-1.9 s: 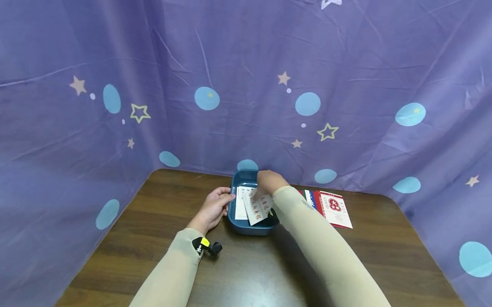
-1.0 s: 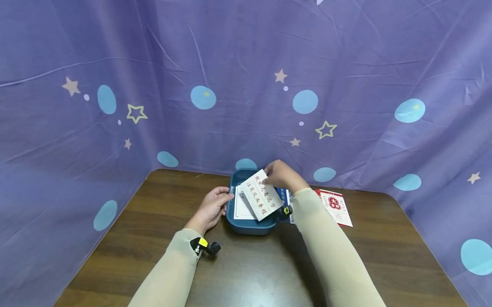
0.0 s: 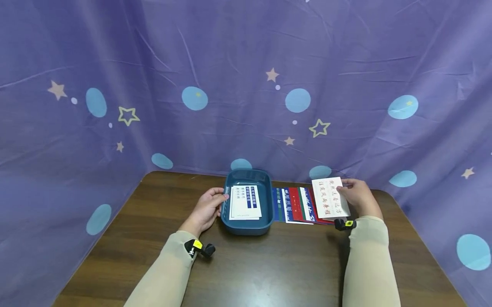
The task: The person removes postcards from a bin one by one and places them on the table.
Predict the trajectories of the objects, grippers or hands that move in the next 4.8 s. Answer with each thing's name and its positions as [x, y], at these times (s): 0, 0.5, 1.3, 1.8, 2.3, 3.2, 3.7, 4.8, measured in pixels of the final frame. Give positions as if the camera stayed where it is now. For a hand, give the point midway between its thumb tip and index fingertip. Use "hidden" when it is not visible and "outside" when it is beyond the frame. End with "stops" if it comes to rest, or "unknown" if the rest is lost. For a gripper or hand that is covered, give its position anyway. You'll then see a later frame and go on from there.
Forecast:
white postcard with blue text bars: [246, 200] [246, 200] [246, 200] [246, 200] [246, 200] [239, 204] [241, 194] [302, 181]
right hand: [333, 186] [340, 198] [319, 183] [275, 182] [242, 182] [239, 187] [247, 174] [304, 167]

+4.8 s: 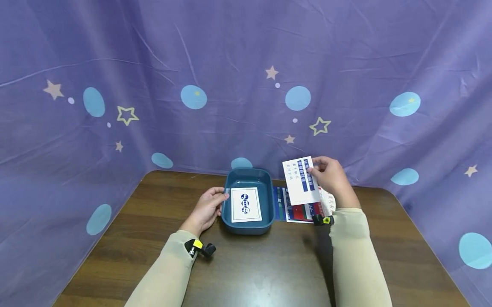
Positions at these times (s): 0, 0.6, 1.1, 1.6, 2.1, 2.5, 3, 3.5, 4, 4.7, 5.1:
white postcard with blue text bars: [301, 181] [345, 198] [344, 206] [341, 208] [337, 207] stops
white bordered postcard with blue circles: [246, 205] [246, 205] [246, 205] [246, 205] [246, 205] [246, 205] [246, 205] [246, 205] [244, 205] [247, 193] [260, 184]
right hand: [305, 166] [348, 186] [348, 200] [345, 203] [341, 191] [303, 178] [254, 180] [235, 188] [236, 194] [243, 179] [261, 174]

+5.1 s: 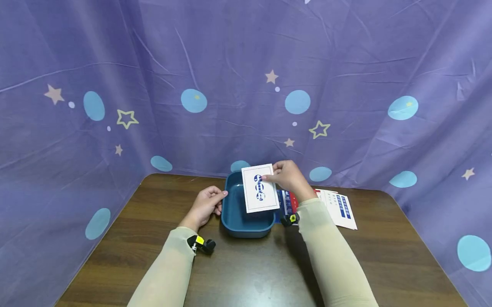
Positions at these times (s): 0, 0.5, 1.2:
white bordered postcard with blue circles: [260, 188] [318, 187] [345, 206]
right hand: [260, 177] [318, 174] [345, 199]

